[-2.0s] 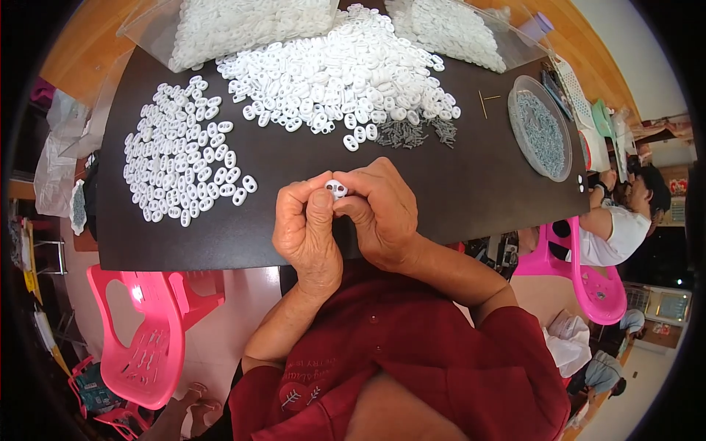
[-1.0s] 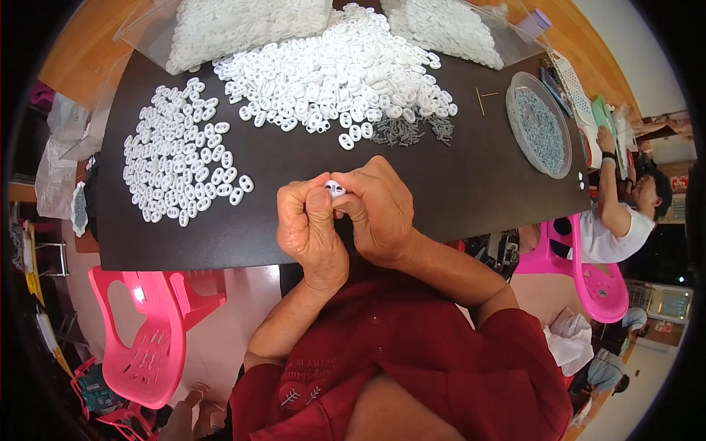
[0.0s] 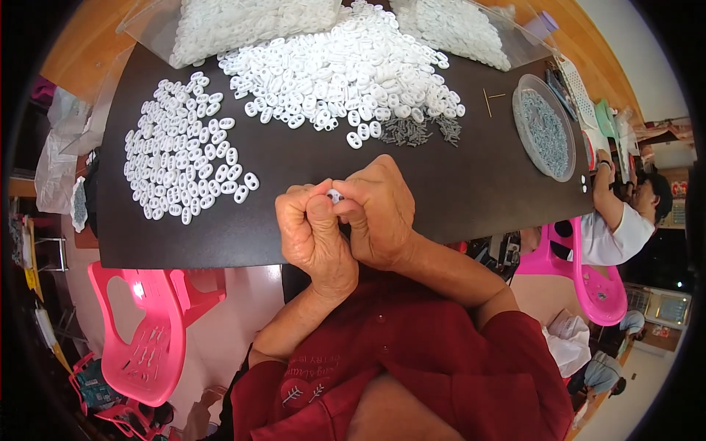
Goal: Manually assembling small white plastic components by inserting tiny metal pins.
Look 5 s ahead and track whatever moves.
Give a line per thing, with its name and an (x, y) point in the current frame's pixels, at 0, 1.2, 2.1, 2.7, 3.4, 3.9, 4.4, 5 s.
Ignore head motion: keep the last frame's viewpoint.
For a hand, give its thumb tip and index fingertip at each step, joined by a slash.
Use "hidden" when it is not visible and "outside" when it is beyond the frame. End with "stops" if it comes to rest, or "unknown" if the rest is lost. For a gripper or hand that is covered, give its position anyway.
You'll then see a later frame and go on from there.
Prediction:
small white plastic insert: hidden hidden hidden (330, 160) (338, 171) (340, 172) (329, 167) (327, 167)
left hand: (321, 198)/(327, 187) (310, 169)/(309, 155) (306, 167)/(304, 156) (332, 162)/(331, 158) (331, 167)/(334, 169) (334, 168)/(337, 169) (326, 166)/(329, 163) (325, 168)/(329, 165)
right hand: (336, 198)/(342, 181) (350, 132)/(331, 129) (334, 136)/(336, 132) (343, 148)/(347, 152) (399, 144)/(395, 137) (396, 147)/(397, 147) (360, 164)/(360, 150) (344, 170)/(341, 159)

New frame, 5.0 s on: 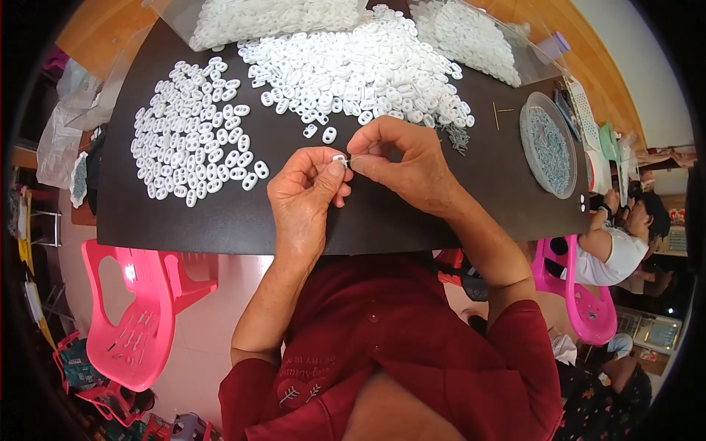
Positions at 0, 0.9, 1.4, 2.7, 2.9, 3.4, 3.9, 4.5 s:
small white plastic insert: (340, 160) (328, 165) (310, 157) hidden hidden (342, 160) stops
white oval two-hole plastic shell: (329, 135) (329, 135) (327, 139) (358, 136) (357, 136) (348, 141) (342, 142) (336, 151)
tiny metal spring pin: (349, 161) (330, 158) (320, 156) hidden hidden hidden (339, 154) hidden
left hand: (338, 160)/(342, 157) (328, 165)/(333, 165) (306, 158)/(311, 154) (319, 152)/(314, 142) (321, 146)/(313, 140) (334, 151)/(337, 151) (331, 156)/(333, 152) (337, 159)/(329, 138)
right hand: (357, 164)/(355, 153) (343, 164)/(342, 152) (340, 138)/(331, 135) (365, 137)/(358, 128) (363, 137)/(356, 128) (358, 140)/(349, 132) (351, 142)/(342, 135) (348, 148)/(340, 144)

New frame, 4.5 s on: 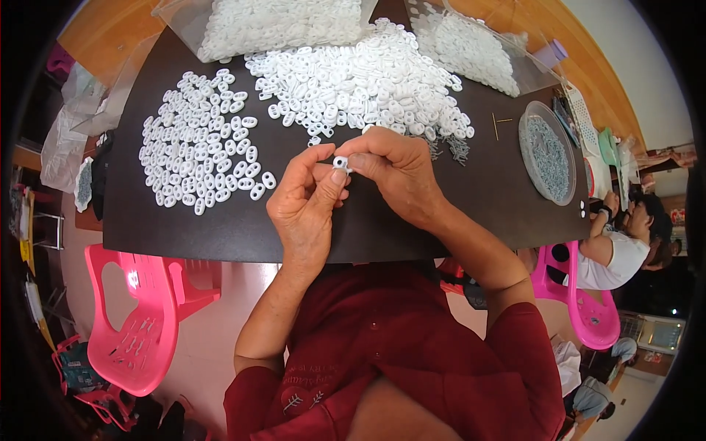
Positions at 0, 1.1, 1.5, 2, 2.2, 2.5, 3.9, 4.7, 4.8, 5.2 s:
small white plastic insert: (342, 172) (340, 176) (341, 177) (339, 181) (341, 182) (341, 185) (331, 190) (328, 198) stops
white oval two-hole plastic shell: (341, 163) (341, 165) (340, 167) (337, 171) (338, 173) (338, 175) (328, 180) (327, 190) (328, 191) (325, 198)
left hand: (342, 171)/(334, 151) (330, 170)/(331, 154) (328, 171)/(327, 156) (331, 175)/(326, 157) (332, 180)/(328, 157) (336, 186)/(331, 161) (316, 185)/(315, 166) (310, 192)/(317, 180) (311, 193)/(318, 181) (308, 197)/(319, 188)
right hand: (352, 160)/(344, 156) (351, 179)/(343, 156) (346, 184)/(342, 153) (344, 189)/(343, 155) (346, 190)/(342, 161) (346, 192)/(341, 161) (331, 199)/(334, 170) (329, 202)/(336, 179) (330, 201)/(336, 180) (328, 201)/(333, 185)

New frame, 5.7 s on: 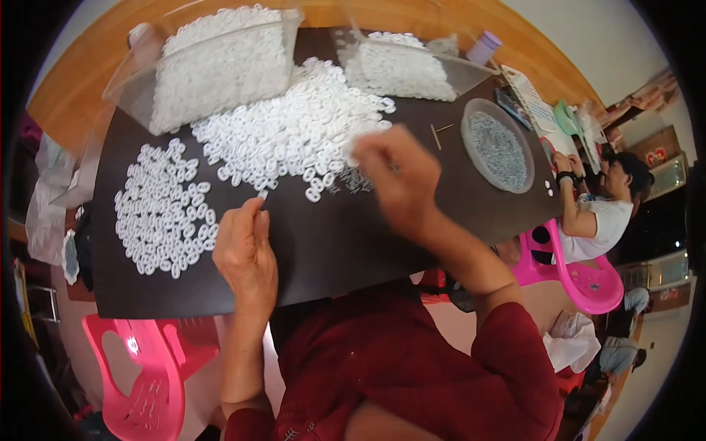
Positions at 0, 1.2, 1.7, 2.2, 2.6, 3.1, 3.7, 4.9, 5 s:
small white plastic insert: (263, 194) hidden (290, 245) (283, 239) (290, 238) (293, 237) hidden hidden hidden
left hand: (264, 215)/(260, 200) (286, 220)/(284, 215) (288, 242)/(286, 228) (275, 236)/(278, 231) (282, 235)/(285, 230) (286, 234)/(289, 229) (308, 214)/(309, 207) (315, 215)/(312, 213) (314, 217)/(312, 217)
right hand: (365, 150)/(365, 145) (316, 200)/(311, 192) (301, 244)/(300, 245) (335, 216)/(331, 210) (346, 190)/(345, 187) (346, 179)/(346, 176) (334, 203)/(328, 186) (327, 207)/(319, 186) (325, 208)/(317, 186)

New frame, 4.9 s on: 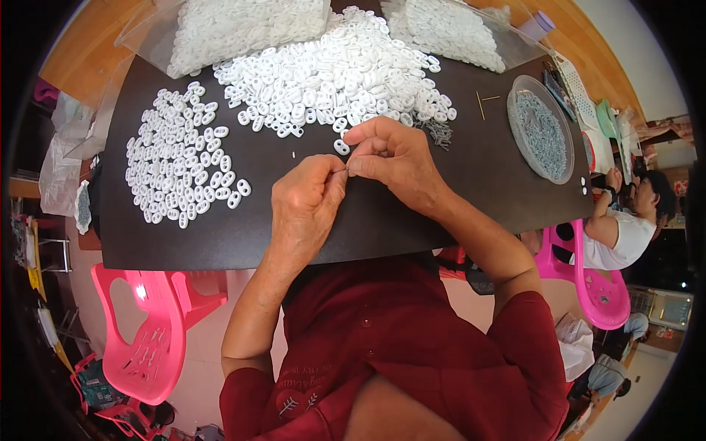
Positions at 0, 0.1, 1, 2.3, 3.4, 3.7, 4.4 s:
tiny metal spring pin: (345, 169) (345, 168) (341, 161) hidden hidden hidden (328, 164)
tiny metal spring pin: hidden hidden hidden hidden hidden (344, 163) (346, 183)
left hand: (340, 172)/(338, 169) (339, 174)/(337, 174) (337, 164)/(341, 167) (329, 165)/(333, 168) (329, 161)/(333, 166) (327, 158)/(331, 163) (321, 163)/(323, 168)
right hand: (354, 165)/(347, 141) (353, 165)/(346, 141) (353, 157)/(350, 129) (344, 166)/(337, 136) (347, 158)/(333, 134) (355, 160)/(338, 134) (358, 180)/(355, 166)

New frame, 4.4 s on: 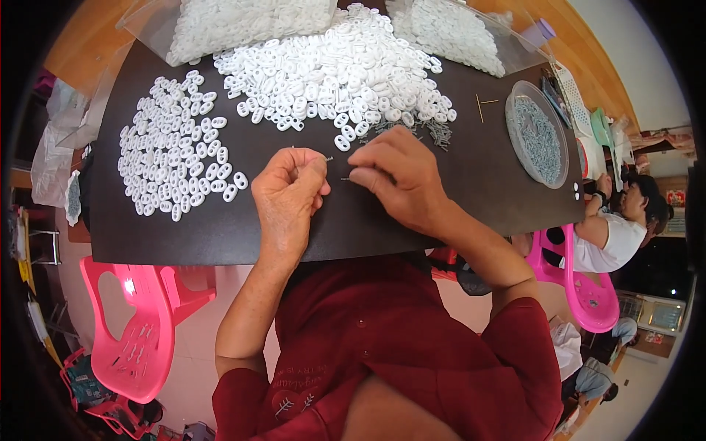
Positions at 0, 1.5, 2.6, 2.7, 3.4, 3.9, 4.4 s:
small white plastic insert: hidden (313, 176) (312, 184) (313, 186) (297, 173) (292, 170) (306, 171)
tiny metal spring pin: (329, 159) (321, 174) hidden hidden (303, 165) (297, 163) (310, 164)
white oval two-hole plastic shell: (342, 142) hidden hidden hidden (339, 139) (320, 158) (315, 163)
left hand: (321, 158)/(323, 163) (315, 177)/(318, 168) (313, 189)/(292, 138) (315, 190)/(298, 140) (301, 177)/(297, 164) (295, 173)/(293, 162) (306, 173)/(307, 163)
right hand: (357, 177)/(356, 162) (330, 175)/(325, 155) (325, 178)/(316, 161) (325, 181)/(316, 163) (343, 151)/(348, 141) (330, 155)/(326, 144) (321, 164)/(314, 153)

